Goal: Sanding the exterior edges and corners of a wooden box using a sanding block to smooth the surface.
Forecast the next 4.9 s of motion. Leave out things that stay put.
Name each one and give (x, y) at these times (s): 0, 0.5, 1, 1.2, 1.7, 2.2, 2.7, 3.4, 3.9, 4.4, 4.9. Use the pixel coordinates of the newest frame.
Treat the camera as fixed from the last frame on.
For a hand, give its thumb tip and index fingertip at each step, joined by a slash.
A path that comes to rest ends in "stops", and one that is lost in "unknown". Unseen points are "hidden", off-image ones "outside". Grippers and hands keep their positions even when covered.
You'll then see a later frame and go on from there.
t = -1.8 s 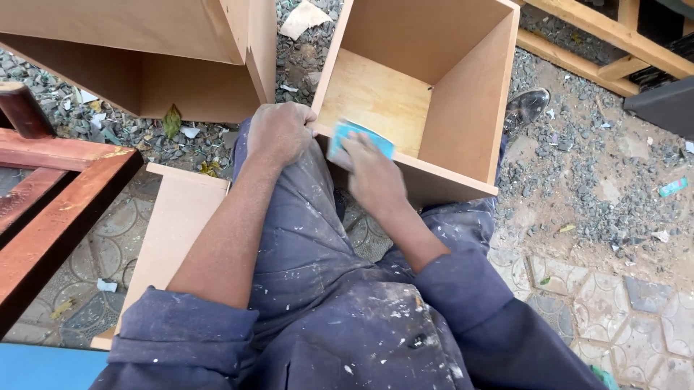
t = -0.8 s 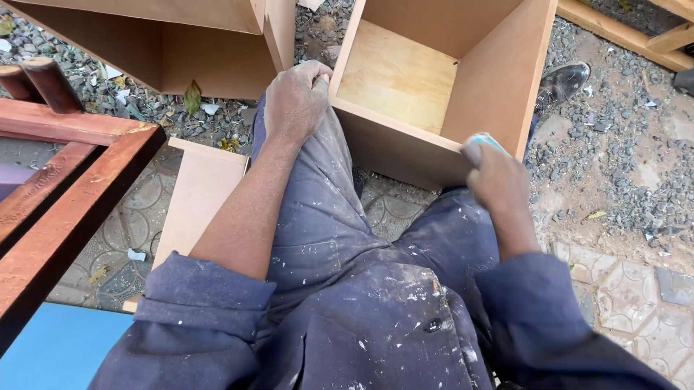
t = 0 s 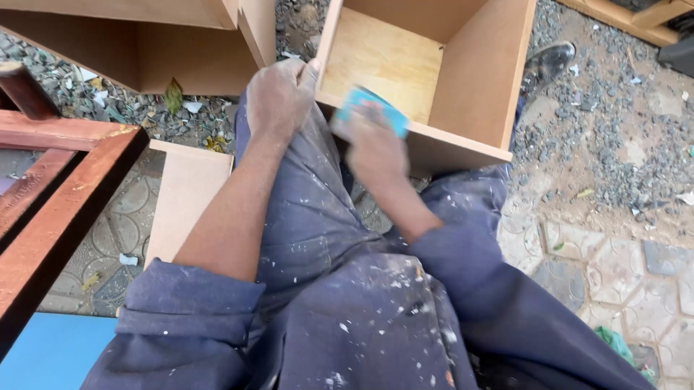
folded sandpaper with blue backing: (370, 115) (456, 141) (495, 156) (407, 143) (496, 164) (489, 158) (480, 153) (478, 152) (465, 156) (508, 159) (511, 159)
left hand: (309, 65)/(305, 88) (311, 71)/(308, 86) (319, 75)/(311, 86) (328, 86)/(320, 90) (377, 147)/(376, 109) (384, 165)/(383, 119) (385, 152)/(384, 113) (393, 159)/(397, 117) (394, 162)/(400, 119) (378, 142)/(379, 107) (383, 124)/(380, 113)
right hand: (363, 139)/(353, 115) (438, 170)/(422, 143) (474, 184)/(499, 147) (395, 168)/(389, 132) (475, 192)/(490, 159) (469, 189)/(482, 151) (465, 179)/(488, 145) (457, 165)/(473, 153) (449, 166)/(458, 163) (491, 166)/(499, 165) (493, 166)/(496, 172)

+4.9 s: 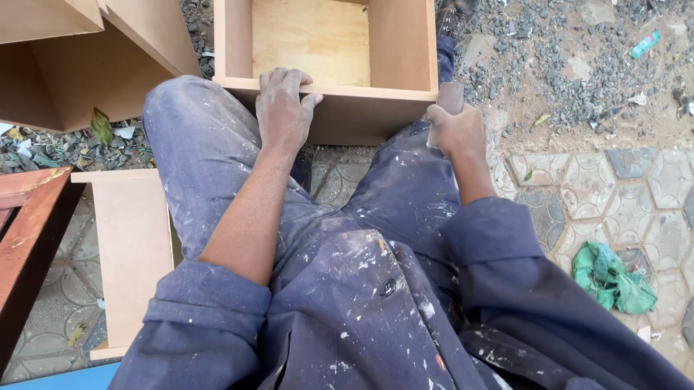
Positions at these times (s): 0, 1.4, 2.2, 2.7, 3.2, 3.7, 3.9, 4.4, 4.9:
folded sandpaper with blue backing: (449, 102) (412, 100) (449, 99) (402, 103) (421, 90) (416, 79) (354, 80) (385, 81) (437, 97)
left hand: (315, 97)/(308, 86) (324, 100)/(314, 88) (322, 96)/(314, 85) (324, 97)/(314, 85) (326, 98)/(318, 86) (325, 99)/(315, 78) (326, 99)/(311, 69) (326, 101)/(308, 65) (322, 101)/(309, 71)
right hand: (433, 113)/(440, 119) (388, 115)/(408, 111) (425, 107)/(437, 114) (379, 121)/(411, 91) (409, 119)/(422, 92) (417, 111)/(425, 91) (361, 109)/(362, 89) (397, 103)/(396, 93) (436, 125)/(436, 109)

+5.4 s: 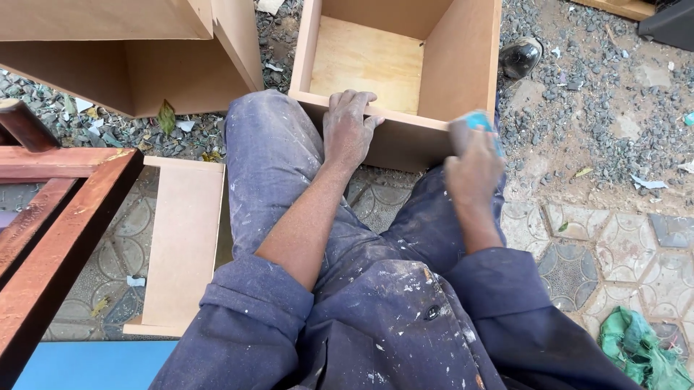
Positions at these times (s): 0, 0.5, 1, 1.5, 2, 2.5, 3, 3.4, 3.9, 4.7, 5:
folded sandpaper with blue backing: (473, 132) (489, 147) (494, 145) (440, 134) (474, 134) (436, 137) (434, 136) (426, 132) (432, 134) (420, 135) (481, 133)
right hand: (460, 162)/(475, 131) (466, 169)/(492, 141) (468, 164)/(487, 153) (419, 157)/(434, 146) (449, 150)/(465, 147) (418, 157)/(446, 137) (409, 157)/(439, 132) (403, 150)/(438, 130) (403, 150)/(437, 130) (393, 148)/(429, 128) (451, 142)/(487, 132)

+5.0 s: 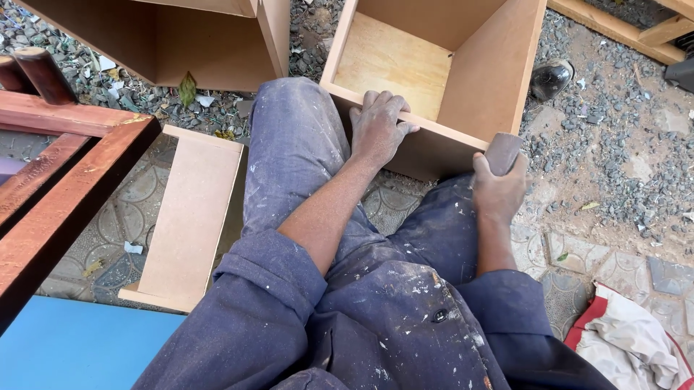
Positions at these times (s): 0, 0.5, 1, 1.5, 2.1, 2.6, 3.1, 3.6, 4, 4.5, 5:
folded sandpaper with blue backing: (502, 154) (498, 149) (488, 148) (508, 153) (498, 146) (494, 147) (497, 149) (509, 154) (492, 149) (514, 158) (518, 187)
left hand: (416, 129)/(407, 117) (416, 129)/(406, 116) (415, 129)/(406, 117) (416, 129)/(407, 116) (416, 128)/(407, 115) (416, 126)/(406, 114) (417, 127)/(408, 115) (417, 127)/(408, 115) (416, 127)/(407, 114) (414, 129)/(407, 117) (465, 177)/(493, 152)
right hand: (471, 158)/(508, 154) (467, 153)/(503, 149) (459, 154)/(491, 148) (478, 157)/(510, 156) (460, 151)/(490, 149) (464, 152)/(495, 153) (468, 153)/(500, 150) (476, 158)/(505, 160) (461, 155)/(492, 151) (484, 158)/(511, 160) (503, 177)/(529, 178)

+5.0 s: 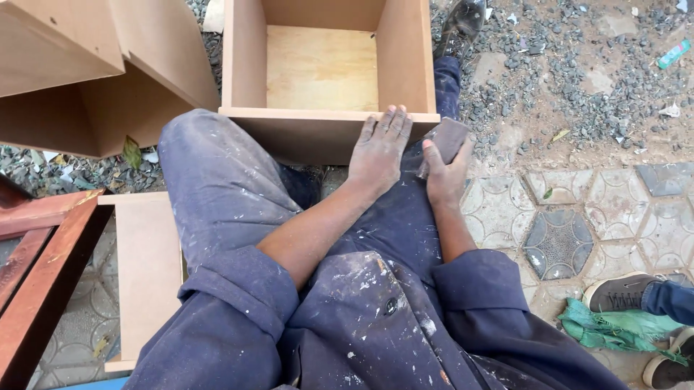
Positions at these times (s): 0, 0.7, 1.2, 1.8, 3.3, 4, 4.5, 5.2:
folded sandpaper with blue backing: (446, 142) (451, 122) (392, 130) (351, 153) (371, 131) (354, 134) (360, 154) (341, 145)
left hand: (390, 151)/(408, 117) (309, 134)/(296, 105) (305, 117)/(305, 109) (329, 131)/(329, 140) (339, 144)/(352, 135) (322, 137)/(331, 141) (365, 173)/(361, 145) (329, 136)/(329, 138)
right hand: (425, 139)/(456, 129) (424, 133)/(460, 112) (375, 154)/(401, 124) (358, 156)/(352, 137) (383, 126)/(401, 115) (397, 122)/(397, 106) (368, 149)/(385, 107) (371, 161)/(363, 129)

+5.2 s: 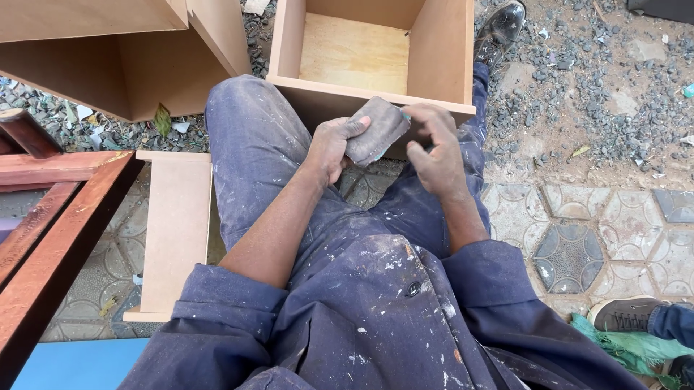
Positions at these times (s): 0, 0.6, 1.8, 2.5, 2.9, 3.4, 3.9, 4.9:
folded sandpaper with blue backing: (376, 130) (392, 131) (414, 119) (405, 119) (404, 102) (421, 122) (442, 118) (484, 102)
left hand: (366, 120)/(365, 122) (383, 135)/(376, 154) (358, 105)/(349, 86) (363, 116)/(350, 103) (361, 114)/(349, 103) (365, 113)/(352, 101) (366, 115)/(350, 101) (364, 108)/(346, 97)
right hand: (407, 146)/(403, 113) (384, 154)/(410, 102) (401, 139)/(421, 105) (390, 137)/(417, 109) (402, 108)/(403, 103) (405, 138)/(431, 110) (424, 132)/(449, 111) (472, 116)/(486, 101)

